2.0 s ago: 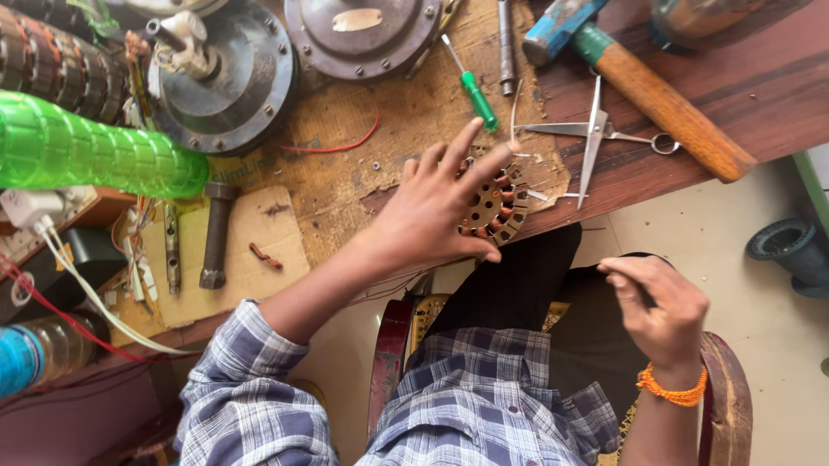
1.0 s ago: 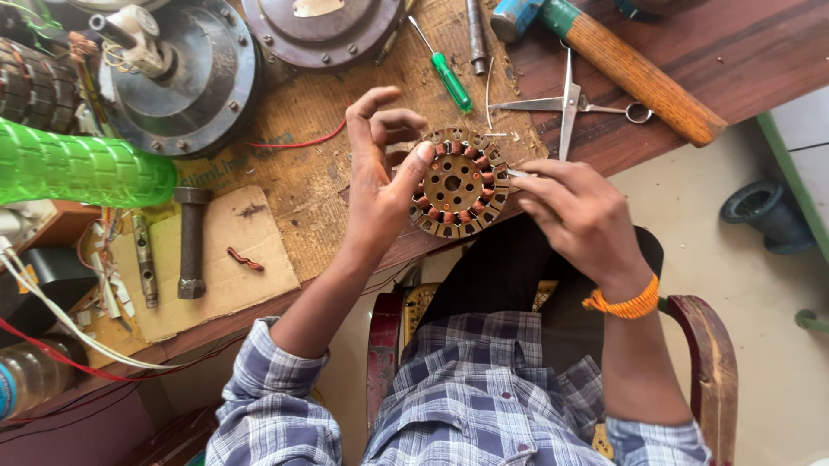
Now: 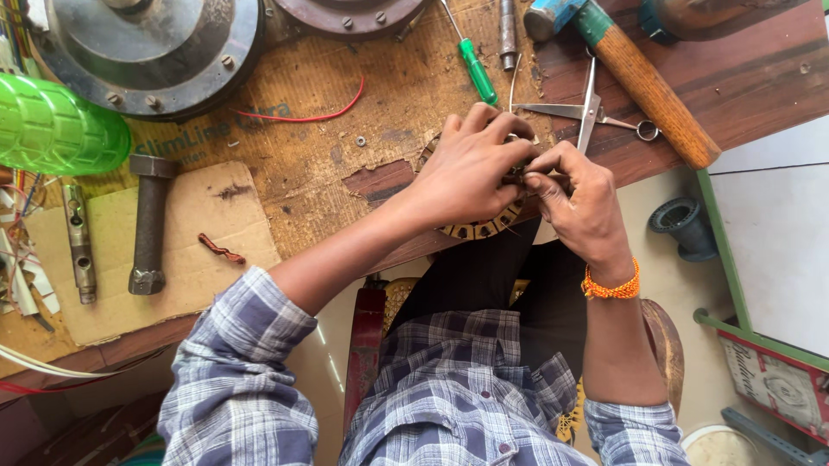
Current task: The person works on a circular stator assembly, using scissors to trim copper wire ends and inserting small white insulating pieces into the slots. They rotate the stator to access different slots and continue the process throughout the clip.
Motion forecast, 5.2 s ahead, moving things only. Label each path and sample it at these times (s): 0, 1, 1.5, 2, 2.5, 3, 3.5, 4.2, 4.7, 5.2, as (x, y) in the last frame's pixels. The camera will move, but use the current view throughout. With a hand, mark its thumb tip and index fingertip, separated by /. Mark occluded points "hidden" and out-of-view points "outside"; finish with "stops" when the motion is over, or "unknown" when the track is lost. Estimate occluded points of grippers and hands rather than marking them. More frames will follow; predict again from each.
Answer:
left hand: (514, 192)/(527, 158) (511, 185)/(510, 175) (506, 180)/(511, 177) (510, 180)/(516, 172) stops
right hand: (528, 175)/(536, 174) (539, 169)/(546, 171) (546, 198)/(555, 160) (538, 183)/(537, 171) (537, 177)/(536, 185) (552, 177)/(529, 169) (539, 177)/(535, 183) (547, 185)/(539, 174) (550, 170)/(544, 149) (548, 182)/(537, 169)

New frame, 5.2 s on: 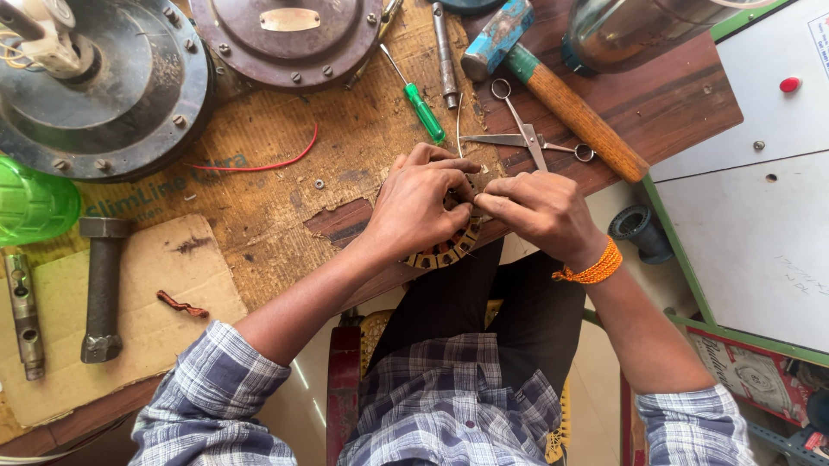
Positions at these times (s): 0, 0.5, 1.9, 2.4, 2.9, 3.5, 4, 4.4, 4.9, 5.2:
right hand: (494, 210)/(481, 199) (497, 195)/(484, 184) (494, 193)/(488, 172) (477, 207)/(483, 195) (498, 211)/(474, 197) (488, 202)/(482, 217) (487, 200)/(481, 182) (499, 212)/(488, 197) (482, 208)/(478, 197) (485, 207)/(485, 212)

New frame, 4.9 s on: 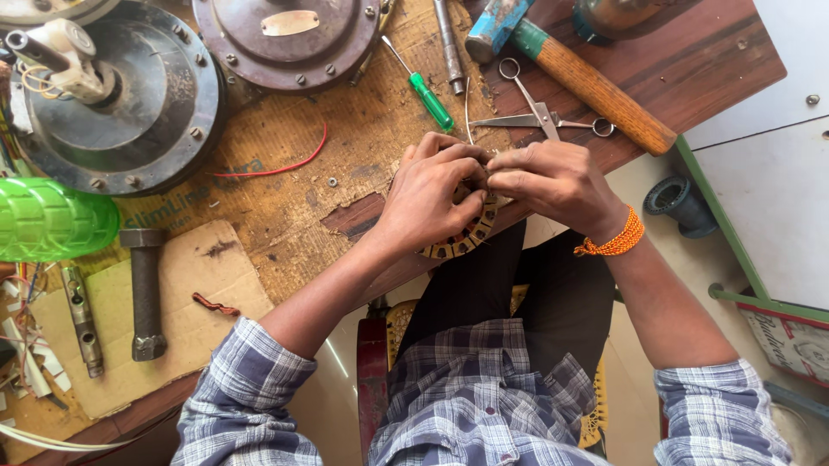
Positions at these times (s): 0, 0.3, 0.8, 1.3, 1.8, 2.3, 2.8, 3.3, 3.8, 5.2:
right hand: (500, 191)/(495, 180) (503, 189)/(504, 194) (502, 186)/(493, 159) (504, 190)/(507, 184) (512, 189)/(503, 181) (502, 186)/(499, 190) (513, 195)/(503, 181) (524, 171)/(517, 163) (503, 202)/(509, 190) (522, 193)/(518, 172)

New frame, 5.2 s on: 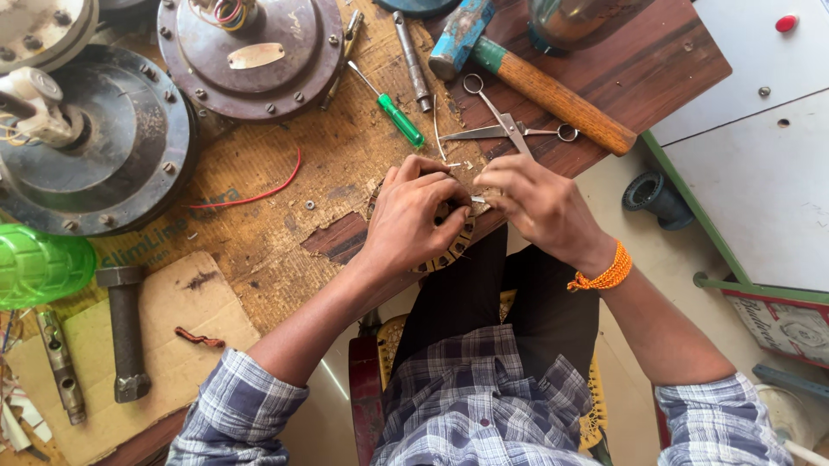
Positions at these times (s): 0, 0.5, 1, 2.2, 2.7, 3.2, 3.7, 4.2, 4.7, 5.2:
right hand: (491, 200)/(485, 180) (480, 201)/(480, 203) (488, 209)/(479, 201) (491, 178)/(483, 162) (480, 212)/(481, 202) (486, 196)/(481, 186) (481, 199)/(477, 216) (478, 211)/(483, 201) (483, 204)/(483, 194) (490, 189)/(483, 206)

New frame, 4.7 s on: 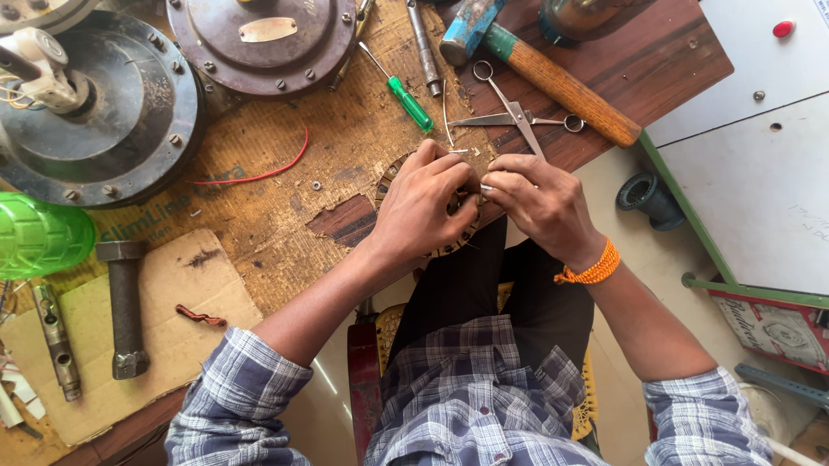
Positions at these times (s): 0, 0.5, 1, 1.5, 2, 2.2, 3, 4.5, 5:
right hand: (489, 189)/(490, 178) (495, 176)/(487, 193) (486, 198)/(492, 186) (501, 192)/(501, 173) (486, 194)/(480, 203) (492, 185)/(491, 171) (496, 193)/(498, 173) (489, 188)/(490, 173) (485, 198)/(487, 186)

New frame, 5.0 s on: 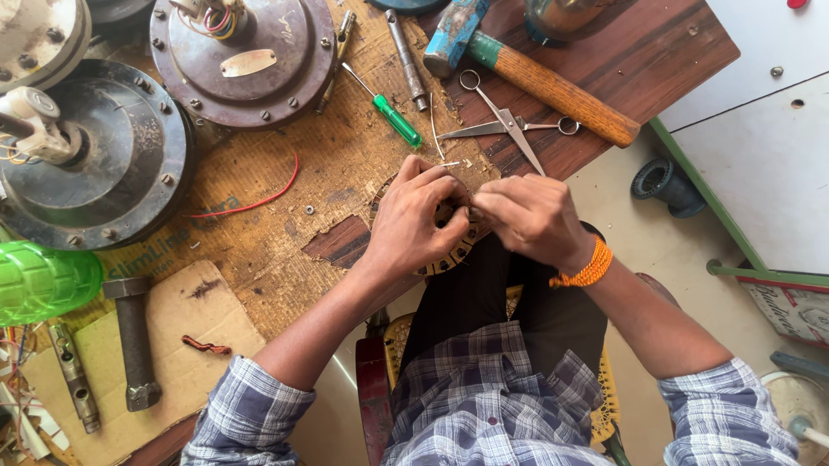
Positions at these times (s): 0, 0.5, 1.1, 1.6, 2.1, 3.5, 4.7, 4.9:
steel scissors: (509, 124) (511, 130) (507, 149) (504, 172) (539, 261) (482, 262) (492, 313) (495, 319)
left hand: (461, 216)/(457, 202) (464, 217)/(460, 208) (458, 219)/(458, 209) (449, 223)/(442, 212) (454, 225)/(449, 215) (465, 227)/(458, 220) (416, 261)/(393, 207) (439, 301)/(393, 204)
right hand: (479, 211)/(480, 199) (529, 136)/(520, 110) (525, 189)/(525, 145) (533, 218)/(489, 154) (543, 272)/(527, 253) (486, 288)/(487, 243) (497, 319)/(496, 311) (495, 328)/(496, 313)

